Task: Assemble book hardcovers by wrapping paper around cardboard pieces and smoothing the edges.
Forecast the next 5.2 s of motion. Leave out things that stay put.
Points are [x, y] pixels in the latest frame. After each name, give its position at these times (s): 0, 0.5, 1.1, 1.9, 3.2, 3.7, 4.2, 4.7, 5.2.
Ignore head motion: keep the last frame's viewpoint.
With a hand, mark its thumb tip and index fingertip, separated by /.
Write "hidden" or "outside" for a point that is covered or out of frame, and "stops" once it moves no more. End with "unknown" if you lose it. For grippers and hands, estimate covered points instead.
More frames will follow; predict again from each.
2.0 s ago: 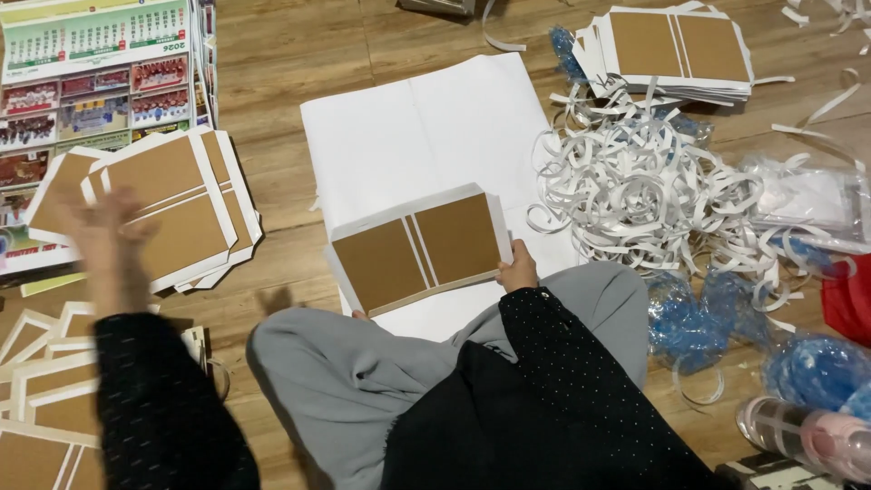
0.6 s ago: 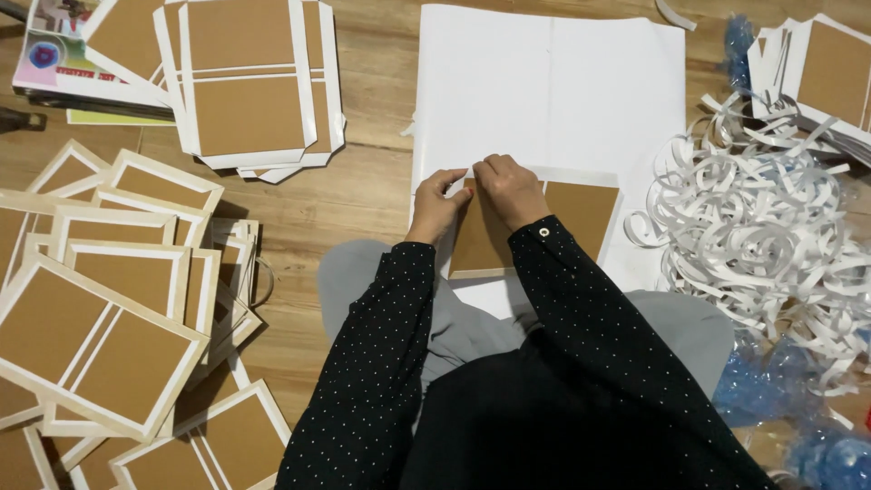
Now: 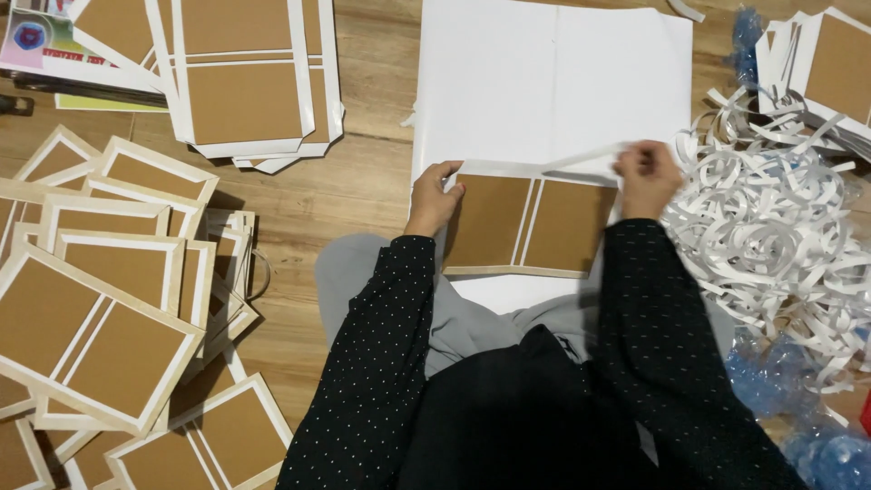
cardboard book cover with cream paper wrap: [528, 220] [525, 231] [524, 236] [524, 236] [511, 226] [515, 231] [534, 177] [505, 174] [502, 175]
left hand: [461, 186]/[463, 165] [458, 190]/[460, 175] [492, 219]/[500, 167] [505, 217]/[534, 188] [482, 212]/[449, 169] [509, 283]/[520, 211] [525, 223]/[519, 174] [502, 255]/[499, 201] [512, 249]/[499, 202]
right hand: [625, 153]/[631, 147] [720, 210]/[738, 181] [556, 227]/[562, 191] [552, 215]/[548, 197] [587, 212]/[594, 196] [572, 208]/[594, 212] [595, 215]/[589, 206] [584, 277]/[590, 271] [588, 290]/[602, 280]

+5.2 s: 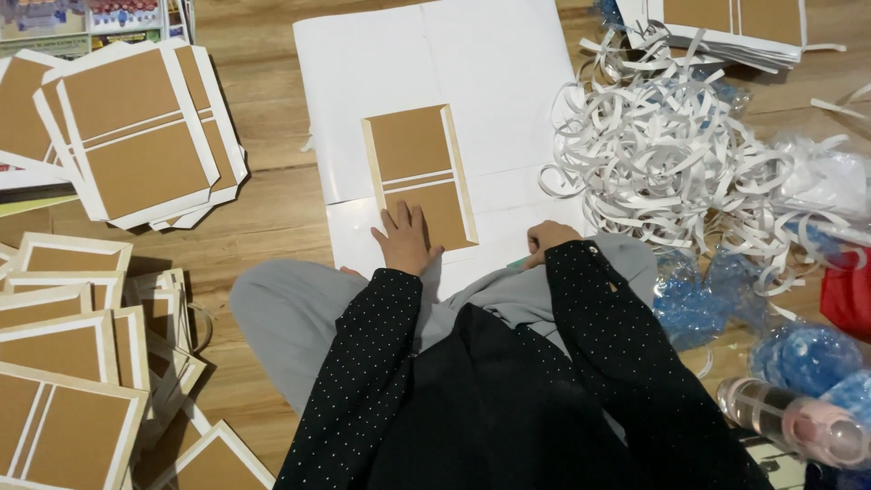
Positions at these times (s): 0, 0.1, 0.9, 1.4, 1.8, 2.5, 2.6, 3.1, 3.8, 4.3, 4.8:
cardboard book cover with cream paper wrap: [418, 180] [418, 180] [418, 180] [418, 180] [418, 180] [415, 189] [415, 193] [414, 183] [396, 161] [409, 157] [415, 160]
small green smoothing tool: [519, 264] [518, 262] [466, 232] [450, 148] [449, 118] [472, 244] [470, 250] [529, 216] [434, 230] [451, 132] [456, 160]
left hand: [439, 248]/[416, 207] [436, 246]/[415, 206] [435, 240]/[426, 192] [439, 237]/[433, 190] [446, 238]/[436, 188] [403, 239]/[367, 225] [393, 237]/[369, 233] [351, 160]/[366, 146] [392, 230]/[392, 175] [388, 215]/[402, 170] [394, 219]/[407, 173]
right hand: [524, 267]/[535, 254] [523, 269]/[528, 253] [470, 237]/[469, 229] [453, 141]/[456, 142] [457, 117]/[454, 113] [474, 249]/[470, 235] [473, 257]/[468, 242] [526, 224]/[532, 209] [441, 233]/[437, 225] [454, 133]/[457, 129] [456, 162]/[461, 156]

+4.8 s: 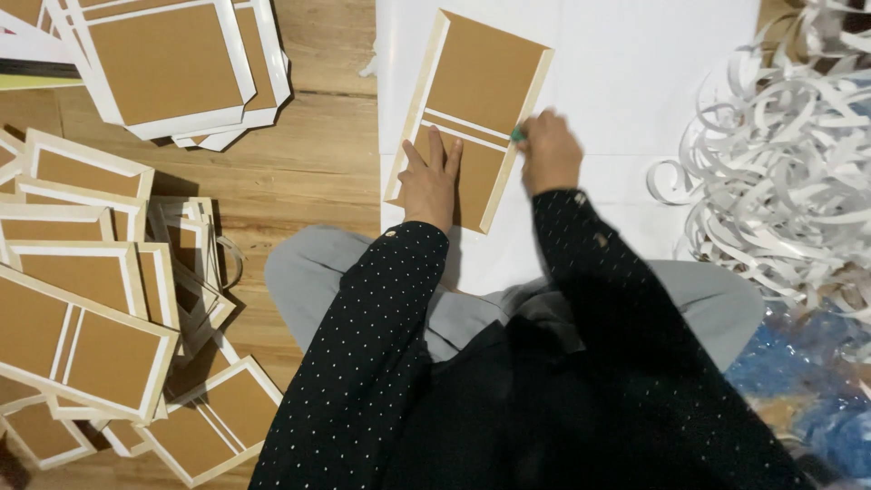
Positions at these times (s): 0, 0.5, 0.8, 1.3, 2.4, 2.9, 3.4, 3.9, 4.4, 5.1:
cardboard book cover with cream paper wrap: [468, 128] [460, 135] [490, 166] [480, 184] [491, 223] [494, 215] [501, 212] [496, 214] [500, 219] [512, 222]
small green smoothing tool: [520, 135] [556, 232] hidden hidden [648, 232] stops
short white tape backing strip: hidden hidden hidden hidden hidden hidden hidden [454, 116] [811, 57] hidden
left hand: [428, 198]/[454, 143] [418, 180]/[387, 155] [446, 208]/[428, 196] [444, 198]/[418, 190] [452, 135]/[442, 115] [452, 130]/[452, 118] [456, 127]/[455, 111] [455, 128]/[453, 111] [458, 133]/[458, 112] [492, 139]/[511, 113]
right hand: [519, 140]/[527, 134] [556, 252]/[558, 232] [540, 241]/[552, 240] [526, 261]/[529, 238] [512, 260]/[513, 222] [458, 113]/[462, 115] [563, 67]/[555, 59] [472, 111]/[470, 114] [828, 75]/[815, 73] [540, 148]/[546, 124]

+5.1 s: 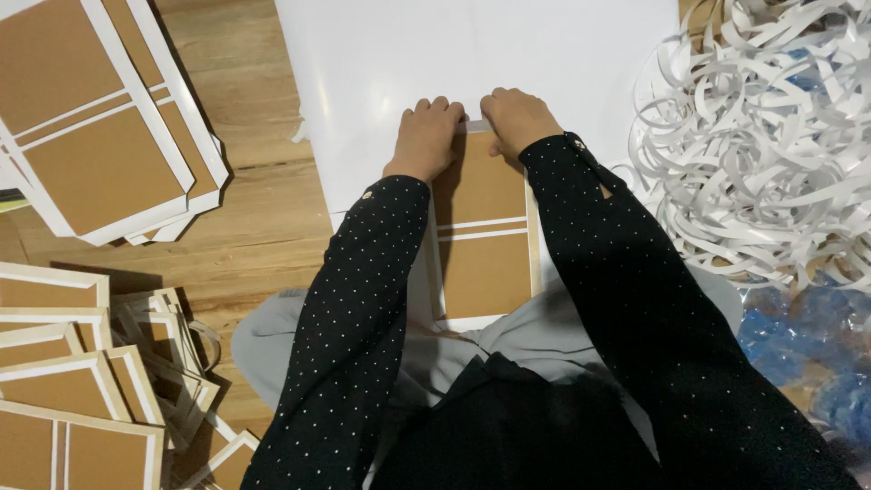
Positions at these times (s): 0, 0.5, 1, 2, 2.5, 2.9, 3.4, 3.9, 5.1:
cardboard book cover with cream paper wrap: [482, 227] [486, 218] [485, 210] [488, 225] [460, 195] [433, 190] [431, 181] [431, 181] [436, 193]
small green smoothing tool: [624, 209] [624, 209] [624, 209] hidden hidden [578, 186] [509, 132] [521, 191] hidden
left hand: [446, 148]/[459, 120] [452, 148]/[462, 128] [455, 151]/[464, 115] [432, 183]/[407, 143] [460, 189]/[439, 148] [480, 226]/[465, 174] [475, 223]/[459, 167] [477, 220]/[462, 163] [373, 221]/[342, 213]
right hand: [495, 149]/[496, 124] [499, 138]/[496, 118] [503, 150]/[493, 119] [526, 121]/[531, 117] [590, 174]/[582, 170] [586, 199]/[589, 186] [523, 137]/[523, 131] [535, 197]/[533, 192] [524, 270]/[509, 242]

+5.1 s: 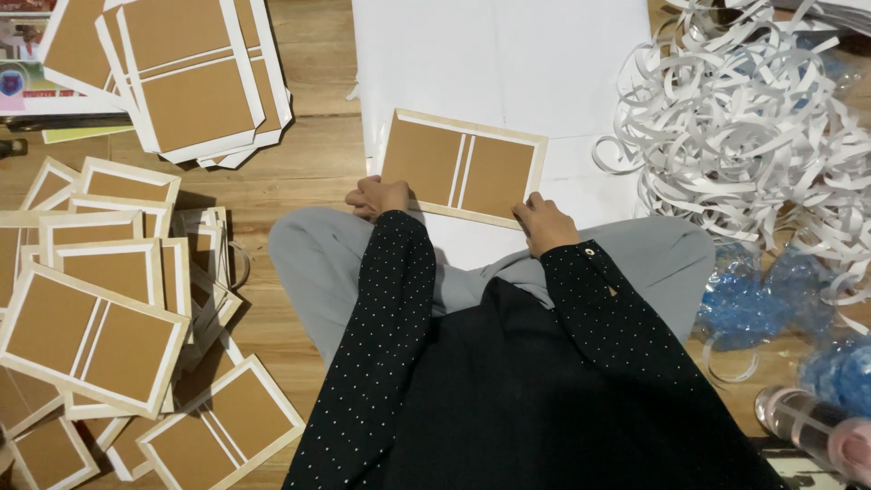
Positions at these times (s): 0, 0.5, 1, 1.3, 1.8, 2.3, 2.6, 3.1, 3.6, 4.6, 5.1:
cardboard book cover with cream paper wrap: [461, 170] [471, 147] [490, 177] [486, 181] [491, 185] [493, 187] [494, 184] [508, 187] [503, 200] [500, 173] [504, 178]
short white tape backing strip: hidden hidden hidden hidden hidden [449, 124] [626, 97] hidden hidden hidden hidden
left hand: [404, 193]/[379, 185] [406, 159]/[395, 154] [446, 138]/[438, 117] [439, 130]/[434, 115] [446, 138]/[446, 125] [450, 142]/[448, 129] [444, 138]/[448, 130] [460, 123]/[470, 101] [472, 143]/[476, 118] [476, 128]/[484, 100] [458, 140]/[455, 110]
right hand: [532, 241]/[519, 215] [551, 214]/[542, 189] [546, 198]/[547, 192] [527, 173]/[526, 167] [454, 125]/[453, 132] [456, 113]/[459, 114] [688, 88]/[684, 87] [593, 119]/[594, 80] [519, 143]/[508, 113] [510, 131]/[500, 104] [547, 117]/[540, 100]

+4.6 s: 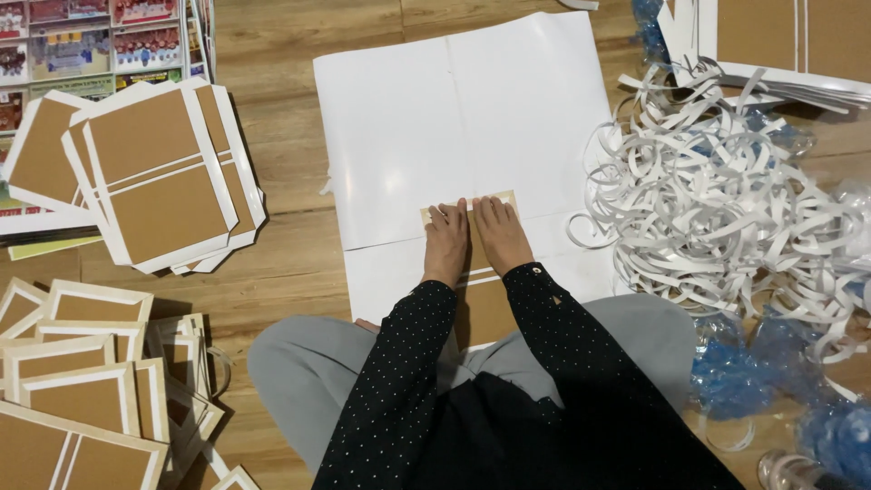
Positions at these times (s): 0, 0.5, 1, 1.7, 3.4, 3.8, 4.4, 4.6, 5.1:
cardboard book cover with cream paper wrap: [480, 272] [485, 275] [493, 276] [510, 279] outside [597, 435] [433, 211] [433, 216] [435, 224]
small green smoothing tool: [563, 302] [563, 302] [563, 302] [563, 302] [563, 302] [563, 302] [569, 261] [572, 247] [506, 211]
left hand: [453, 229]/[459, 203] [436, 243]/[431, 215] [452, 277]/[428, 255] [461, 285]/[453, 268] outside outside/[367, 379] [357, 226]/[320, 190] [436, 237]/[421, 198] [485, 256]/[480, 211]
right hand: [487, 229]/[475, 203] [522, 211]/[514, 194] [514, 211]/[510, 200] [550, 219]/[549, 209] unknown

